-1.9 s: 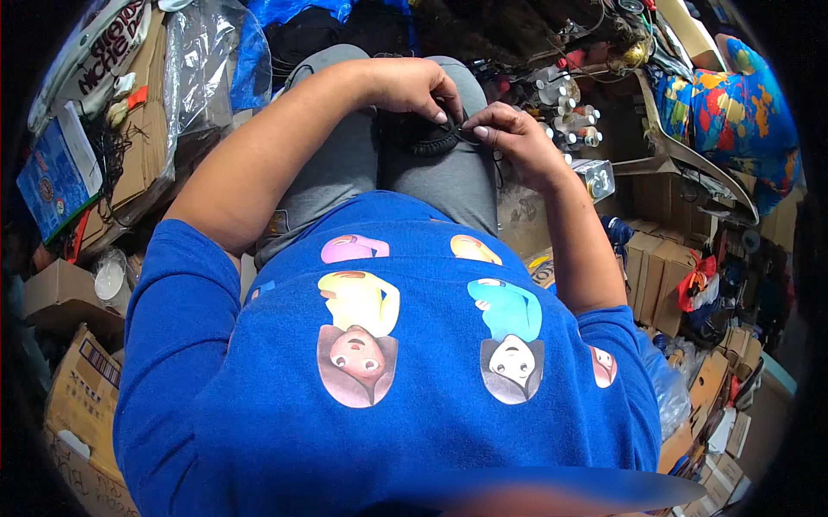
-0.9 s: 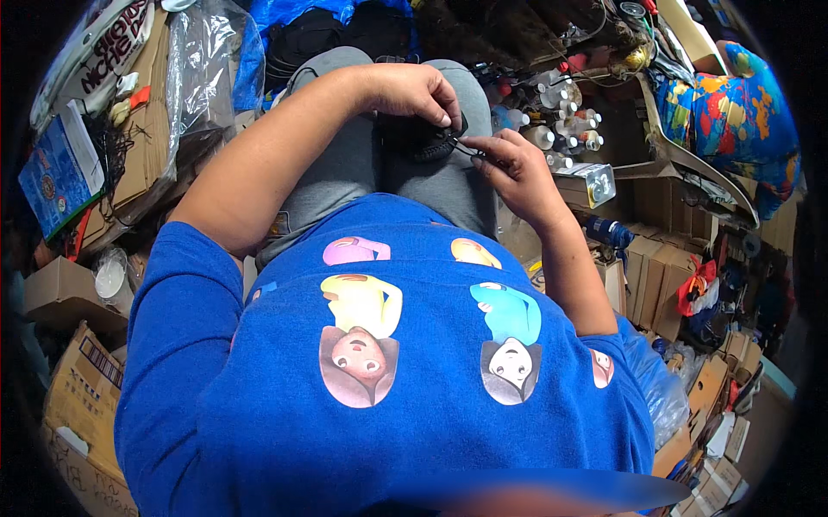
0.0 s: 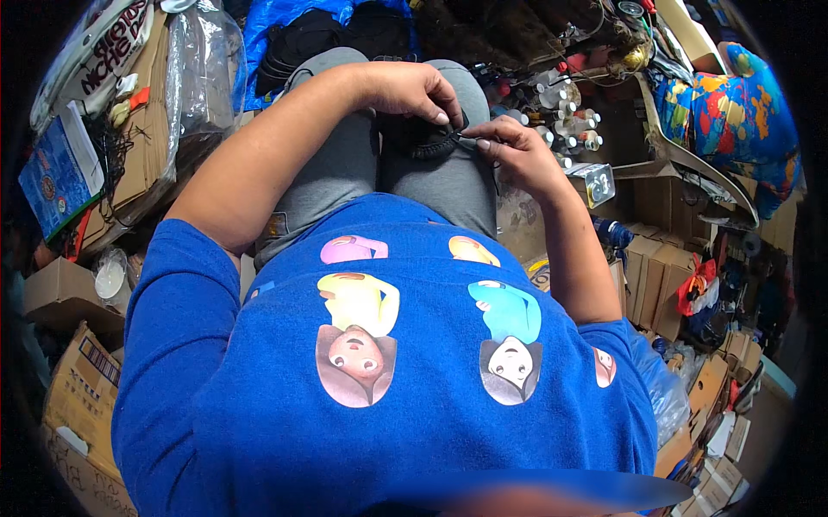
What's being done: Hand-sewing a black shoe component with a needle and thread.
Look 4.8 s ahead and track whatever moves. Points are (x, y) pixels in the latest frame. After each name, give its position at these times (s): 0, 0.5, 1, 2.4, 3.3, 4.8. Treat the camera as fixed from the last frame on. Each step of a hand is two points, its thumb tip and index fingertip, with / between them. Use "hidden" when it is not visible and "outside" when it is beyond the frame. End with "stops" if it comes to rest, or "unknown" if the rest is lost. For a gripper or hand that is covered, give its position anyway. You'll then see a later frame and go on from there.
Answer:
black leather shoe upper: (420, 137) (417, 133) (427, 118) (429, 121) (429, 116) (428, 102)
needle with black thread: (461, 137) (456, 132) (451, 139) (450, 137) (458, 130) (476, 151)
needle with black thread: hidden hidden (418, 134) (434, 128) (434, 126) hidden
left hand: (445, 126)/(457, 125) (443, 124)/(453, 122) (390, 136)/(407, 125) (408, 132)/(424, 125) (415, 124)/(414, 114) (456, 159)/(435, 129)
right hand: (480, 148)/(468, 136) (468, 145)/(458, 133) (469, 162)/(456, 136) (468, 157)/(453, 136) (466, 143)/(470, 140) (490, 157)/(490, 142)

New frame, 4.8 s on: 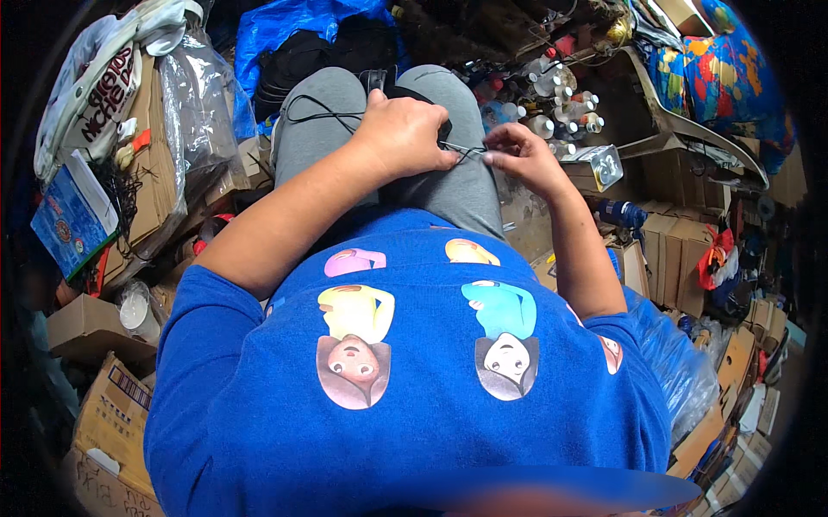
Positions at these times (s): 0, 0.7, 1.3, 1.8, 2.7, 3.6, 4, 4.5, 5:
black leather shoe upper: (417, 109) (416, 108) (423, 131) (411, 126) (401, 134) (401, 134) (402, 135) stops
needle with black thread: (472, 150) (476, 146) (454, 144) (459, 143) (467, 92) (458, 128) (443, 126) (444, 136) (434, 136)
needle with black thread: hidden hidden hidden hidden (316, 74) hidden hidden hidden (415, 101)
left hand: (453, 161)/(428, 134) (447, 167)/(424, 133) (414, 138)/(416, 127) (378, 135)/(384, 134) (289, 22)/(314, 31) (410, 121)/(419, 100) (421, 130)/(421, 121) (417, 135)/(431, 127) (409, 112)/(411, 91)
right hand: (487, 154)/(485, 139) (502, 152)/(494, 131) (473, 148)/(471, 143) (485, 145)/(471, 139) (530, 55)/(507, 57) (474, 133)/(464, 116) (454, 127)/(448, 118) (462, 147)/(451, 134) (446, 140)/(442, 137)

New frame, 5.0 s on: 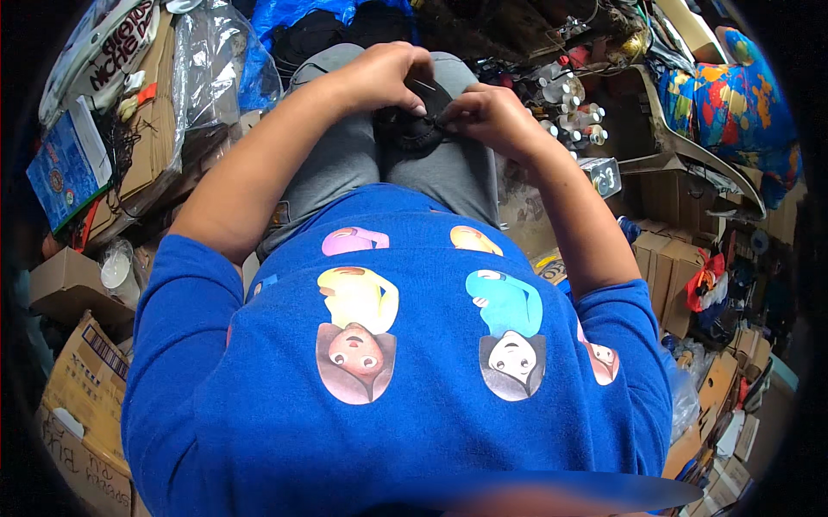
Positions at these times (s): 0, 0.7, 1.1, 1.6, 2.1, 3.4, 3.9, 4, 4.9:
black leather shoe upper: (414, 120) (410, 105) (410, 105) (410, 105) (429, 100) (418, 121) stops
needle with black thread: (441, 121) (520, 144) (539, 157) (475, 118) (463, 124) (450, 122) (447, 123) (445, 122) (456, 120)
needle with black thread: (426, 85) (349, 33) (290, 37) (348, 99) hidden hidden hidden hidden hidden
left hand: (419, 95)/(424, 75) (349, 24)/(366, 61) (289, 24)/(302, 44) (333, 107)/(347, 83) (390, 139)/(397, 115) (413, 117)/(437, 107) (416, 119)/(436, 107) (416, 118)/(437, 106) (426, 114)/(442, 105)
right hand: (453, 126)/(449, 123) (535, 156)/(544, 165) (552, 165)/(555, 181) (457, 102)/(451, 67) (454, 124)/(466, 132) (475, 141)/(465, 126) (470, 131)/(464, 120) stops

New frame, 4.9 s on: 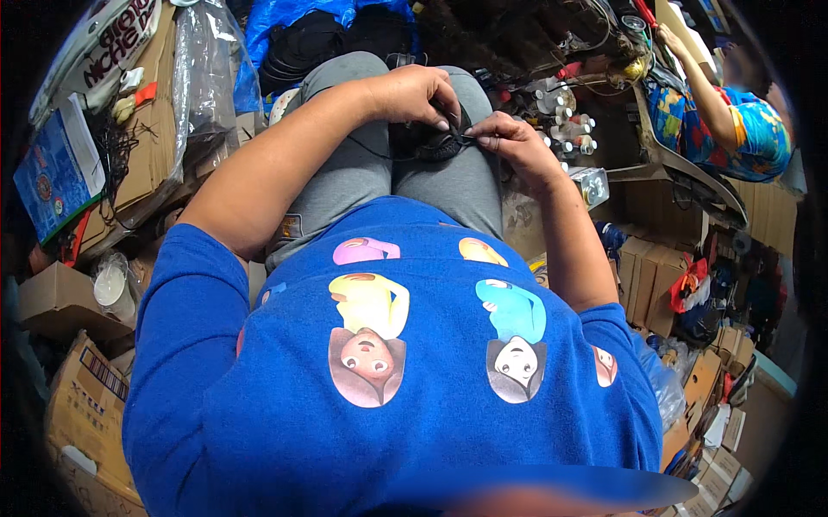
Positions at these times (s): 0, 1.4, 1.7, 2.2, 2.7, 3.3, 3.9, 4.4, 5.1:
black leather shoe upper: (430, 137) (436, 125) (435, 123) (438, 123) (439, 122) (442, 123) (441, 123) (437, 120) (444, 128)
left hand: (437, 129)/(453, 121) (407, 129)/(425, 125) (412, 134)/(430, 129) (410, 134)/(433, 129) (410, 134)/(432, 129) (420, 134)/(441, 130) (420, 133)/(437, 129) (409, 137)/(427, 127) (429, 130)/(436, 121)
right hand: (477, 145)/(469, 134) (484, 150)/(462, 137) (484, 149)/(463, 137) (482, 149)/(462, 139) (483, 149)/(463, 138) (494, 158)/(467, 140) (493, 151)/(463, 138) (471, 153)/(461, 133) (469, 140)/(470, 134)

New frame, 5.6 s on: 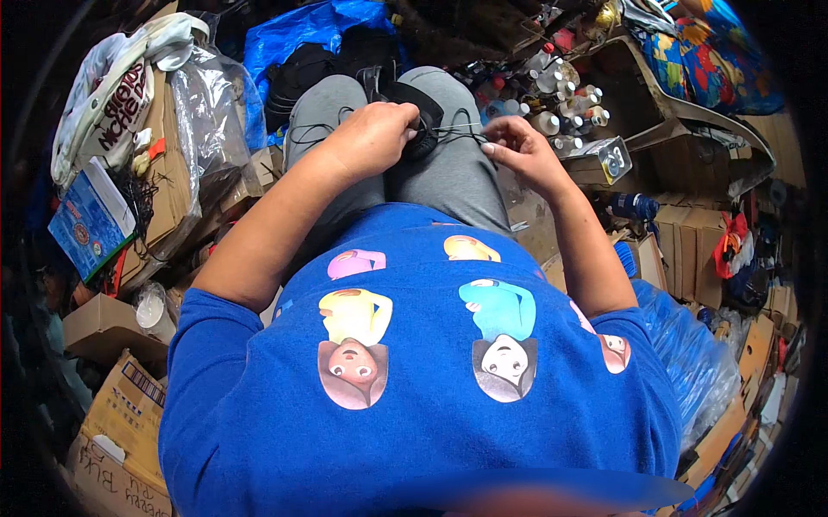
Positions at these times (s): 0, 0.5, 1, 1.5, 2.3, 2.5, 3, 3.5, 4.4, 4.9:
black leather shoe upper: (417, 119) (416, 120) (412, 124) (390, 120) (392, 118) (383, 114) (383, 114) (383, 114) (393, 123) (393, 140)
needle with black thread: (474, 136) (509, 141) (439, 129) (484, 124) (459, 111) (451, 107) (486, 112) (467, 119) (419, 126) (468, 106)
needle with black thread: hidden hidden hidden (351, 137) (274, 167) (280, 115) (232, 148) hidden hidden hidden
left hand: (411, 131)/(407, 127) (410, 135)/(418, 129) (400, 135)/(408, 125) (329, 143)/(333, 139) (261, 172)/(261, 166) (242, 116)/(256, 110) (220, 164)/(216, 153) (344, 129)/(352, 102) (399, 127)/(411, 123) (399, 133)/(412, 119)
right hand: (483, 153)/(482, 143) (515, 131)/(516, 132) (459, 130)/(458, 127) (552, 115)/(548, 114) (416, 127)/(420, 117) (475, 68)/(443, 66) (515, 124)/(510, 117) (493, 129)/(480, 119) (440, 132)/(428, 122) (428, 122)/(419, 122)

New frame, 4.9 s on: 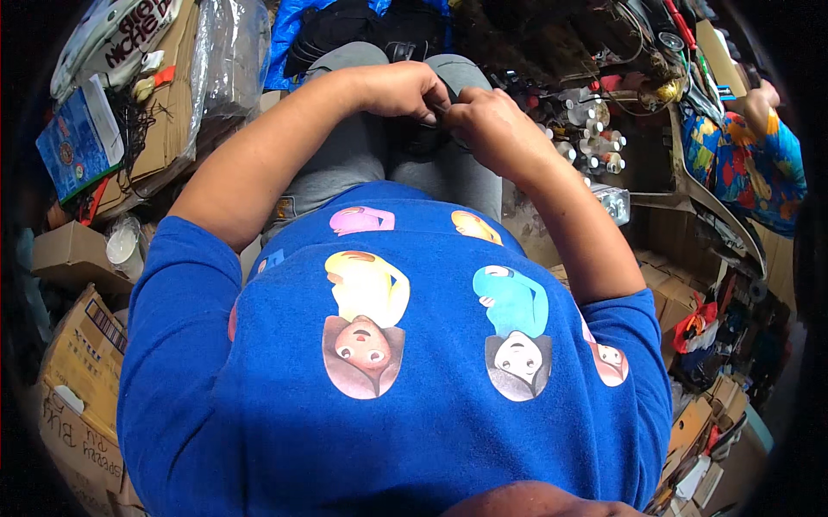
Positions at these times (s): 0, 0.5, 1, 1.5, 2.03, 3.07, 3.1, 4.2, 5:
black leather shoe upper: (419, 133) (424, 105) (424, 105) (422, 104) (442, 93) (441, 90) (440, 88) (434, 101) (434, 115)
needle with black thread: (506, 126) (559, 127) (532, 180) hidden hidden hidden hidden (462, 134) (476, 136)
needle with black thread: hidden (343, 118) (364, 64) (385, 40) (402, 23) (446, 40) (442, 36) hidden hidden
left hand: (427, 127)/(443, 116) (330, 137)/(318, 126) (345, 23)/(332, 55) (422, 50)/(386, 39) (382, 41)/(378, 32) (427, 58)/(418, 50) (421, 49)/(415, 42) (423, 150)/(426, 130) (432, 108)/(459, 103)
right hand: (461, 128)/(451, 124) (678, 163)/(659, 163) (535, 194)/(548, 204) (452, 115)/(456, 90) (470, 128)/(471, 143) (462, 119)/(471, 132) (462, 119)/(471, 132) (468, 138)/(486, 144) (498, 141)/(490, 129)

